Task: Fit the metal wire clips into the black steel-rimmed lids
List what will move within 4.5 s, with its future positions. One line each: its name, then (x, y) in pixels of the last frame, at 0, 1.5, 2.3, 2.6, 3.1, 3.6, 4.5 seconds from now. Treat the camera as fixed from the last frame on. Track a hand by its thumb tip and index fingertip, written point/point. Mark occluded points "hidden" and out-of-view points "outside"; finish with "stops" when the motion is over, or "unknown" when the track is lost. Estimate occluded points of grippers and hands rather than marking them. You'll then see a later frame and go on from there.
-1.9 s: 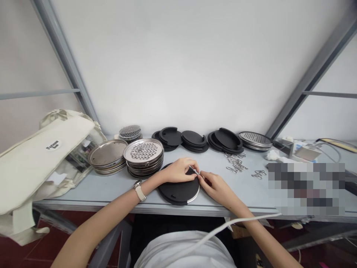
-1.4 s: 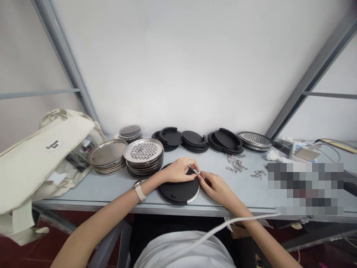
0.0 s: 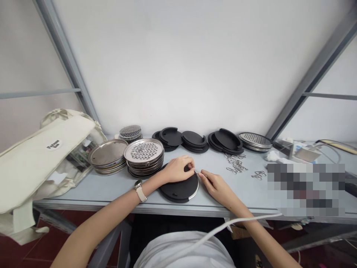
left hand: (193, 170)/(194, 170) (195, 177)/(197, 171) (196, 176)/(200, 173) stops

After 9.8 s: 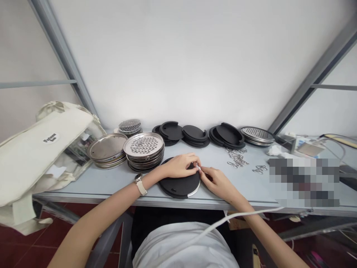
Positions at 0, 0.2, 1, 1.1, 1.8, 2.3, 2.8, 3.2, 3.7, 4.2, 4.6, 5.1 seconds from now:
right hand: (200, 172)/(200, 180) (200, 172)/(200, 181) (200, 169)/(198, 176) (200, 169)/(198, 177) (200, 169)/(198, 177) (200, 169)/(199, 177) (203, 167)/(204, 176) (204, 167)/(206, 174) (200, 171)/(202, 180) stops

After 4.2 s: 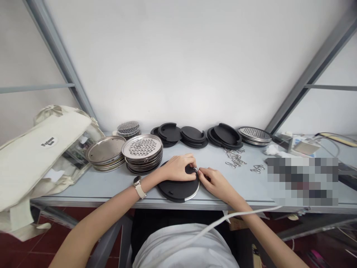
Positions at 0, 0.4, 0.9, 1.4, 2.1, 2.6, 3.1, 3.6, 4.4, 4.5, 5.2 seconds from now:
left hand: (194, 174)/(194, 169) (194, 175)/(194, 170) (194, 175)/(193, 170) (192, 174)/(198, 167) (194, 175)/(199, 168) (194, 175)/(200, 167) (194, 175)/(200, 167) (194, 175)/(201, 166) (195, 167)/(199, 166) stops

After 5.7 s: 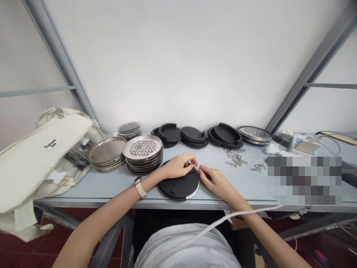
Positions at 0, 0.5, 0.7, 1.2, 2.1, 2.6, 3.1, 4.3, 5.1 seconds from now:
left hand: (193, 166)/(197, 167) (195, 173)/(199, 167) (195, 173)/(199, 167) (194, 172)/(198, 168) (194, 174)/(198, 166) (194, 174)/(200, 166) (194, 172)/(197, 166) (193, 169)/(194, 166) (195, 169)/(194, 167)
right hand: (199, 171)/(201, 179) (199, 171)/(199, 179) (199, 171)/(199, 179) (199, 171)/(201, 179) (200, 170)/(203, 177) (202, 168)/(204, 176) (199, 171)/(202, 180) (199, 171)/(198, 175) (200, 168)/(198, 172)

